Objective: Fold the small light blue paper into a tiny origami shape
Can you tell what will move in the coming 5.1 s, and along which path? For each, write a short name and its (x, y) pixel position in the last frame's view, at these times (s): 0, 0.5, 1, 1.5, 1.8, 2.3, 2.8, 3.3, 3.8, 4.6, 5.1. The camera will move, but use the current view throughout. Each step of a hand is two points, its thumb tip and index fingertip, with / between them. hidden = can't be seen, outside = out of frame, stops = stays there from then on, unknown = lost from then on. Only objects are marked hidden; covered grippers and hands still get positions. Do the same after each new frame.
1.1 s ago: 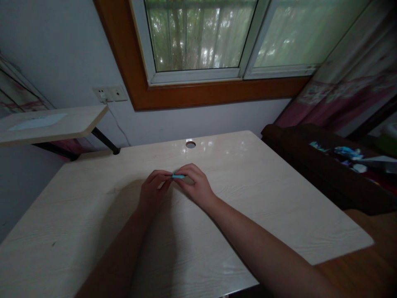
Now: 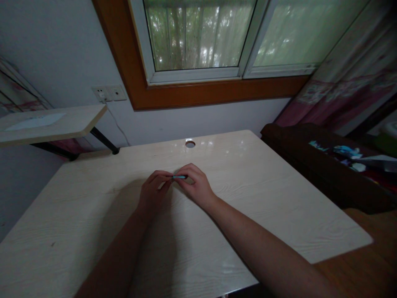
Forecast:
small light blue paper: (178, 176) (178, 177) (176, 176) (174, 176) (174, 179) (175, 181) (175, 179) (175, 182) (175, 185) (176, 181) (176, 181)
right hand: (176, 179)/(175, 177) (177, 179)/(176, 177) (177, 178)/(175, 176) (177, 178)/(175, 176) (177, 179)/(174, 177) (177, 178)/(175, 178) (182, 171)/(180, 175) (179, 174)/(178, 176) (178, 175)/(177, 178) (180, 174)/(179, 177) (181, 173)/(180, 176)

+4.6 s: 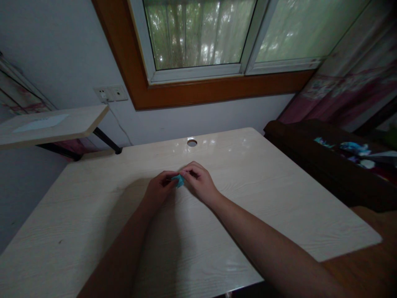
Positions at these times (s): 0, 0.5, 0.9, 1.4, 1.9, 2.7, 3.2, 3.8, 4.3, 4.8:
left hand: (178, 180)/(178, 175) (176, 179)/(173, 172) (173, 178)/(172, 170) (174, 179)/(175, 174) (174, 179)/(174, 176) (175, 179)/(174, 178) (177, 180)/(177, 180) (171, 173)/(169, 174) (173, 174)/(172, 173) (172, 176)/(170, 176)
right hand: (182, 173)/(181, 175) (183, 171)/(182, 174) (178, 178)/(177, 177) (179, 178)/(177, 177) (179, 179)/(177, 178) (180, 175)/(179, 175) (181, 175)/(181, 176) (177, 178)/(179, 168) (177, 181)/(182, 166) (179, 182)/(181, 171)

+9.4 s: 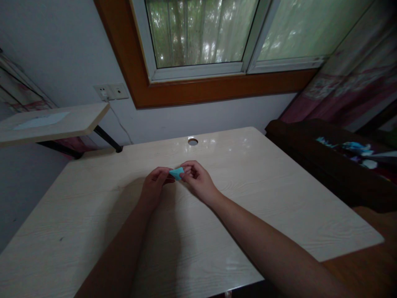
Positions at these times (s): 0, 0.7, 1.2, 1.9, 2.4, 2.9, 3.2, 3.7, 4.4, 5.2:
left hand: (168, 170)/(173, 172) (168, 171)/(172, 173) (167, 169)/(172, 174) (175, 174)/(176, 175) (176, 175)/(177, 175) (176, 174)/(176, 176) stops
right hand: (181, 175)/(182, 167) (182, 174)/(183, 166) (182, 174)/(184, 165) (181, 174)/(183, 165) (179, 174)/(180, 168) (181, 173)/(182, 174) (182, 172)/(182, 173) (183, 171)/(183, 171) (179, 174)/(180, 174) (183, 171)/(181, 175)

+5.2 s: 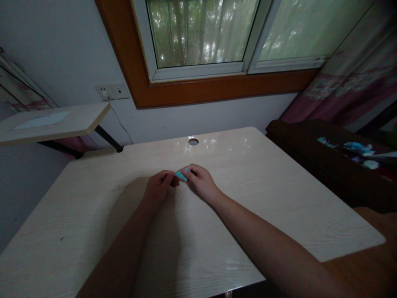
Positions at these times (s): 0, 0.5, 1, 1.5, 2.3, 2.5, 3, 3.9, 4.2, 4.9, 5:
right hand: (183, 171)/(182, 175) (180, 174)/(183, 178) (183, 170)/(181, 171) (187, 167)/(186, 164) (183, 171)/(183, 165) (185, 169)/(186, 163) (186, 168)/(186, 163) (181, 174)/(181, 166) (182, 173)/(182, 166) (184, 171)/(186, 165) (184, 171)/(186, 164)

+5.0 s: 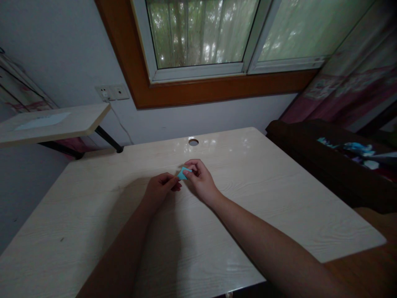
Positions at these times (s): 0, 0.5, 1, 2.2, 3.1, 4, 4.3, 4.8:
left hand: (179, 177)/(179, 183) (175, 176)/(178, 180) (180, 180)/(179, 186) (176, 176)/(176, 182) (176, 177)/(176, 184) (173, 174)/(174, 179) (177, 178)/(177, 184) (177, 177)/(175, 174)
right hand: (184, 171)/(186, 165) (186, 170)/(188, 164) (183, 176)/(182, 169) (180, 176)/(179, 172) (182, 172)/(186, 167) (185, 169)/(190, 163) stops

